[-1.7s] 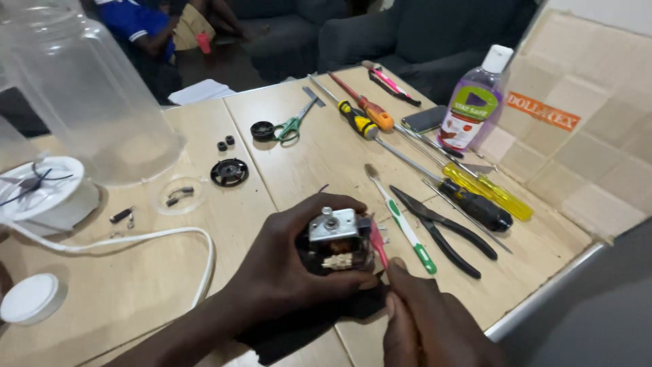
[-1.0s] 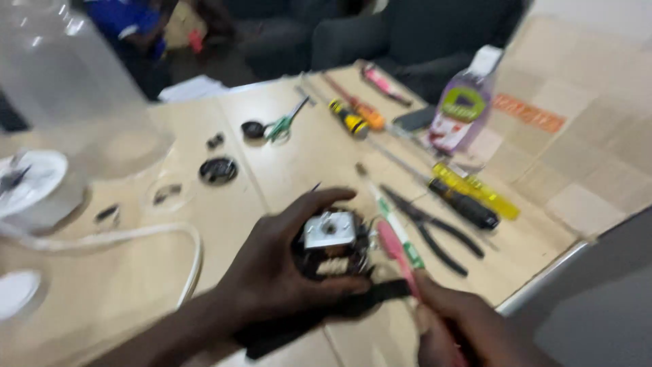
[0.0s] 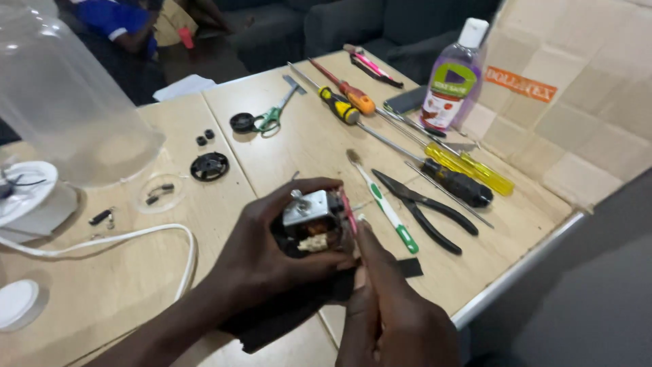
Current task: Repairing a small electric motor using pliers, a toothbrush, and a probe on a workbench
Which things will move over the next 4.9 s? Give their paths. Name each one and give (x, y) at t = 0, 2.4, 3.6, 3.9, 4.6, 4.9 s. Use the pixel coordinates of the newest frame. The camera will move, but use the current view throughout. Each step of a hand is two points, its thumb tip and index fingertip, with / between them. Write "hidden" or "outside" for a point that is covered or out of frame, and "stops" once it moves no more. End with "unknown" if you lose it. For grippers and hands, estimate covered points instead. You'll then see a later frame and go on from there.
small electric motor: (310, 223) (330, 263) (336, 264) (340, 261) (327, 234) (334, 234)
red toothbrush: (354, 226) (451, 287) (377, 264) (397, 262) (361, 190) (372, 186)
left hand: (352, 268)/(344, 195) (361, 288)/(358, 210) (371, 285)/(361, 226) (367, 294)/(355, 214) (327, 283)/(295, 154) (238, 273)/(252, 168)
right hand: (368, 289)/(365, 232) (486, 280)/(499, 328) (387, 303)/(379, 270) (399, 272)/(388, 269) (334, 230)/(347, 204) (347, 219)/(353, 215)

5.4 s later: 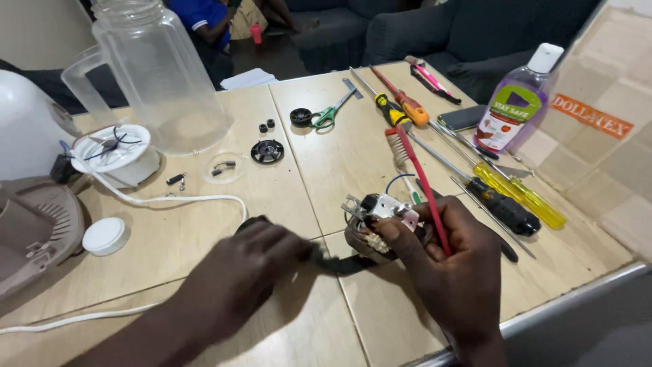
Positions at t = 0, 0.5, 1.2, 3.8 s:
small electric motor: (379, 225) (381, 224) (383, 224) (363, 186)
red toothbrush: (424, 187) (423, 187) (419, 175) (419, 273)
black cloth: (295, 253) (266, 204) (249, 215) (249, 215)
left hand: (295, 270)/(316, 253) (293, 207)/(255, 203) (379, 258)/(399, 198) (379, 218)/(376, 158)
right hand: (386, 223)/(405, 228) (388, 220)/(405, 229) (442, 220)/(430, 198) (443, 317)/(446, 280)

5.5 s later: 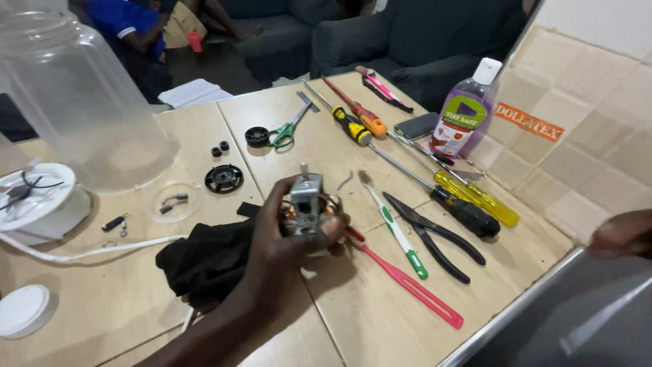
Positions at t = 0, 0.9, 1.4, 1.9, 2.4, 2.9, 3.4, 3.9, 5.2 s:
small electric motor: (309, 209) (308, 210) (310, 214) (307, 214) (300, 211) (298, 210) (301, 210) (298, 210) (340, 233)
red toothbrush: (402, 278) (402, 278) (402, 278) (402, 278) (361, 234) (337, 156) (331, 141) stops
green and white toothbrush: (393, 226) (393, 226) (393, 226) (393, 226) (393, 226) (393, 226) (379, 206) (316, 187) (302, 154)
thin metal probe: (609, 311) hidden hidden hidden hidden hidden hidden hidden (489, 262)
left hand: (338, 225)/(324, 192) (336, 231)/(318, 189) (337, 233)/(323, 191) (342, 237)/(318, 195) (335, 231)/(310, 197) (332, 229)/(310, 194) (334, 229)/(312, 195) (331, 227)/(302, 191) (365, 258)/(356, 219)
right hand: (607, 200)/(605, 181) (294, 137)/(285, 135) (314, 129)/(300, 120) (408, 295)/(416, 282) (370, 250)/(383, 259) (348, 172)/(361, 179) (389, 225)/(400, 223) (338, 203)/(325, 195) (484, 267)/(445, 238)

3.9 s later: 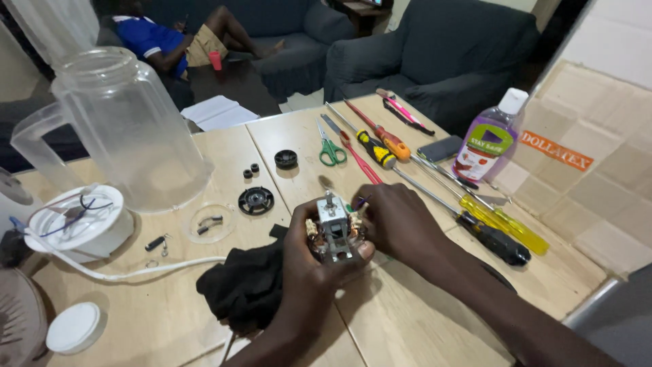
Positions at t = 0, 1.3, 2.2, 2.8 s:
small electric motor: (335, 230) (376, 254) (378, 249) (377, 262)
green and white toothbrush: (351, 208) (334, 175) stops
thin metal probe: hidden (549, 297) (497, 234) (481, 263)
left hand: (368, 248)/(337, 211) (404, 279)/(391, 240) (408, 268)/(387, 236) (405, 279)/(394, 249)
right hand: (367, 222)/(354, 214) (522, 293)/(481, 261) (444, 237)/(457, 230) (508, 269)/(511, 282)

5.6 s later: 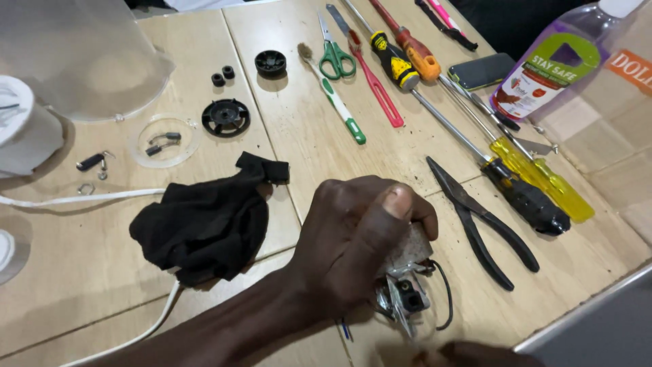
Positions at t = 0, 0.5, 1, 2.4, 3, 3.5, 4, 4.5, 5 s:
small electric motor: (404, 273) (408, 259) (407, 257) (374, 248) (380, 251) stops
thin metal probe: hidden (411, 309) (412, 304) (498, 214) (496, 198) (492, 200) (482, 194) (508, 183) (481, 189)
left hand: (403, 193)/(431, 243) (410, 168)/(440, 231) (402, 158)/(440, 225) (365, 125)/(414, 209) (413, 178)/(406, 209) (408, 183)/(384, 206) (397, 181)/(362, 195) (382, 195)/(393, 203) (388, 188)/(396, 203)

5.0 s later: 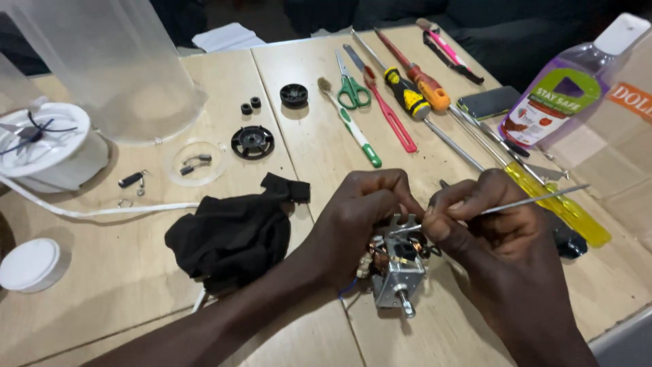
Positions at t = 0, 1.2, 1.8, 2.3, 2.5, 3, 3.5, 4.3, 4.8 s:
thin metal probe: (491, 210) (490, 212) (495, 208) (517, 224) (527, 228) (576, 200) (540, 246) (485, 283) (450, 306)
black needle-nose pliers: (446, 188) (446, 188) (446, 188) (446, 188) (446, 188) (446, 188) (446, 188) (446, 188) (492, 240)
left hand: (403, 208)/(411, 223) (400, 213)/(414, 221) (407, 203)/(411, 218) (401, 209)/(416, 221) (404, 210)/(423, 225) (402, 213)/(413, 223) (395, 145)/(431, 224) (410, 269)/(412, 204) (419, 294)/(416, 229)
right hand: (431, 226)/(458, 218) (431, 229)/(461, 221) (443, 222)/(473, 219) (441, 231)/(479, 228) (444, 231)/(485, 228) (498, 185)/(546, 189) (442, 239)/(481, 243) (429, 248)/(427, 241) (503, 261)/(500, 235)

